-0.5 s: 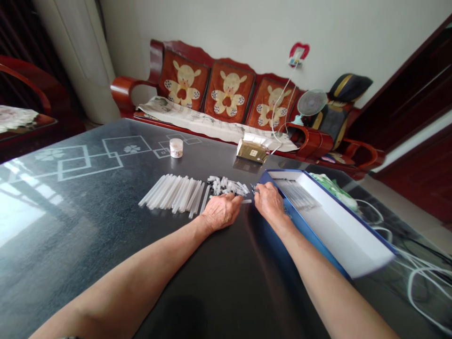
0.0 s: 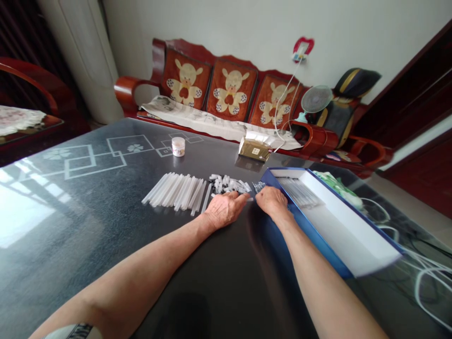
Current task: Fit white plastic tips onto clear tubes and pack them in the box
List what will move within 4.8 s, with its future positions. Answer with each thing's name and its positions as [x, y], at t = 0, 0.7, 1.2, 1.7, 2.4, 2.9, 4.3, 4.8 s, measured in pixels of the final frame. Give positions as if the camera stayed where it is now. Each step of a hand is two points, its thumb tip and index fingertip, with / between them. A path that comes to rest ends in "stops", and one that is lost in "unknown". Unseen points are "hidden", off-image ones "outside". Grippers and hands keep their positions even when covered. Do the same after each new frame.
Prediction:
translucent plastic pen tube: [233, 198] [228, 197] [229, 197] [224, 200] [228, 196] [226, 197] [225, 196] [222, 195]
thin pen refill: [263, 193] [275, 192] [267, 194] [249, 195] hidden hidden hidden hidden
left hand: [245, 203]/[248, 196] [245, 200]/[244, 197] [245, 201]/[245, 197] [240, 196]/[236, 200] [238, 196]/[243, 186] [237, 193]/[237, 189] [239, 195]/[236, 198] [239, 196]/[237, 199]
right hand: [262, 194]/[260, 197] [268, 186]/[263, 191] [258, 193]/[254, 192] [264, 185]/[263, 185] [248, 190]/[244, 190] [246, 198]/[242, 196] [245, 194]/[243, 191] [248, 188]/[243, 198]

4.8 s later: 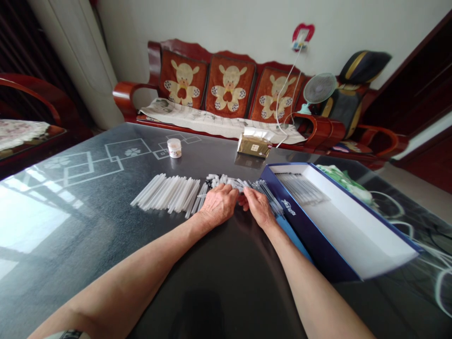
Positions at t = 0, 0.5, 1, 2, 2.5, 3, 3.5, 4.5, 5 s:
translucent plastic pen tube: [218, 195] [218, 194] [218, 193] [219, 193] [219, 193] [212, 191] [208, 188] [237, 186] [245, 185]
left hand: [235, 196]/[234, 199] [236, 197]/[234, 200] [235, 196]/[233, 200] [234, 196]/[233, 199] [235, 195]/[234, 197] [229, 188]/[229, 187] [224, 184]/[224, 184] [224, 184]/[231, 171] [233, 187]/[228, 187]
right hand: [244, 187]/[240, 197] [243, 189]/[241, 199] [242, 189]/[241, 200] [242, 192]/[239, 197] [242, 191]/[239, 201] [256, 184]/[254, 183] [245, 195]/[234, 188] [249, 187]/[248, 182] [260, 181]/[261, 180]

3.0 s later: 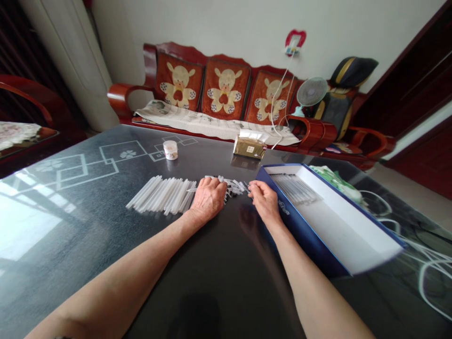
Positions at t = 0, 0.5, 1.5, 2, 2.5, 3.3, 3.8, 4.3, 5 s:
translucent plastic pen tube: [208, 192] [204, 190] [232, 187] [241, 186] [240, 187] [231, 188] [229, 189] [232, 189] [234, 190]
left hand: [225, 189]/[225, 189] [220, 185]/[220, 185] [220, 186]/[226, 173] [228, 188]/[224, 188] [223, 193]/[232, 185] [227, 193]/[230, 189] [228, 192]/[229, 191] [229, 191]/[231, 191] [231, 192]/[229, 196]
right hand: [251, 185]/[249, 184] [240, 196]/[230, 189] [244, 188]/[243, 183] [255, 182]/[256, 181] [259, 181]/[260, 179] [241, 186]/[242, 182] [235, 193]/[236, 186] [240, 190]/[238, 184] [241, 189]/[238, 193]

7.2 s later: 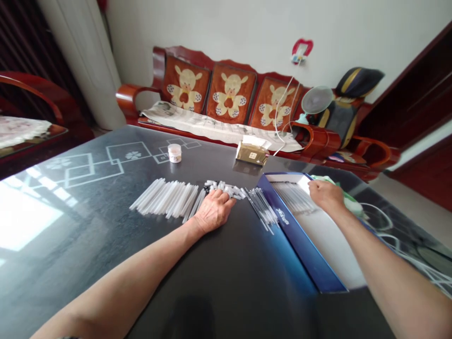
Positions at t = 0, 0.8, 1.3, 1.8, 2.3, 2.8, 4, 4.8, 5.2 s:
translucent plastic pen tube: hidden hidden [204, 201] [228, 203] [222, 203] [221, 204] stops
left hand: [230, 205]/[233, 203] [203, 208]/[203, 205] [209, 203]/[213, 203] [236, 208]/[234, 208] [238, 205]/[235, 202] [238, 206]/[236, 205] [240, 207]/[236, 207] [241, 210]/[236, 209] [240, 209]/[239, 205]
right hand: [311, 185]/[307, 188] [242, 210]/[236, 206] [244, 210]/[236, 205] [245, 209]/[237, 205] [246, 207]/[240, 203] [246, 207]/[240, 203] [254, 206]/[255, 209] [257, 202]/[256, 198] [260, 200]/[251, 205]

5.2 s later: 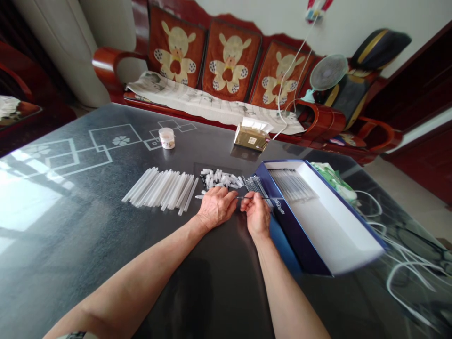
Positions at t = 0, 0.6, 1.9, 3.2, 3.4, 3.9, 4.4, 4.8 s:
left hand: [237, 200]/[237, 195] [239, 200]/[235, 199] [228, 195]/[230, 190] [231, 194]/[233, 188] [230, 195]/[233, 187] [228, 195]/[227, 195] [230, 193]/[228, 197] [224, 187]/[227, 177]
right hand: [258, 192]/[248, 196] [249, 194]/[246, 188] [235, 187]/[232, 185] [241, 187]/[242, 185] stops

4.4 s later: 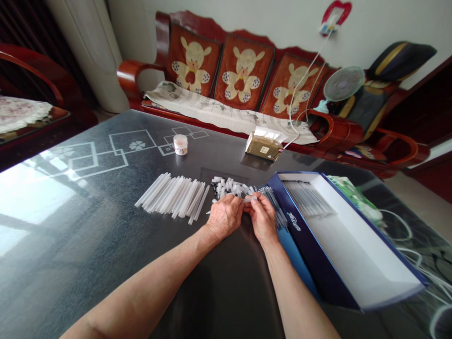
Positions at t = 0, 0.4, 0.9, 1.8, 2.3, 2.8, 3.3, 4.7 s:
left hand: [243, 204]/[240, 208] [236, 198]/[240, 187] [232, 193]/[236, 183] [240, 201]/[243, 193] [242, 204]/[245, 197] stops
right hand: [253, 199]/[254, 195] [254, 200]/[252, 194] [243, 209]/[238, 206] [252, 199]/[252, 196] [250, 199]/[249, 196] [250, 200]/[247, 197] [251, 198]/[247, 202] [251, 199]/[247, 201]

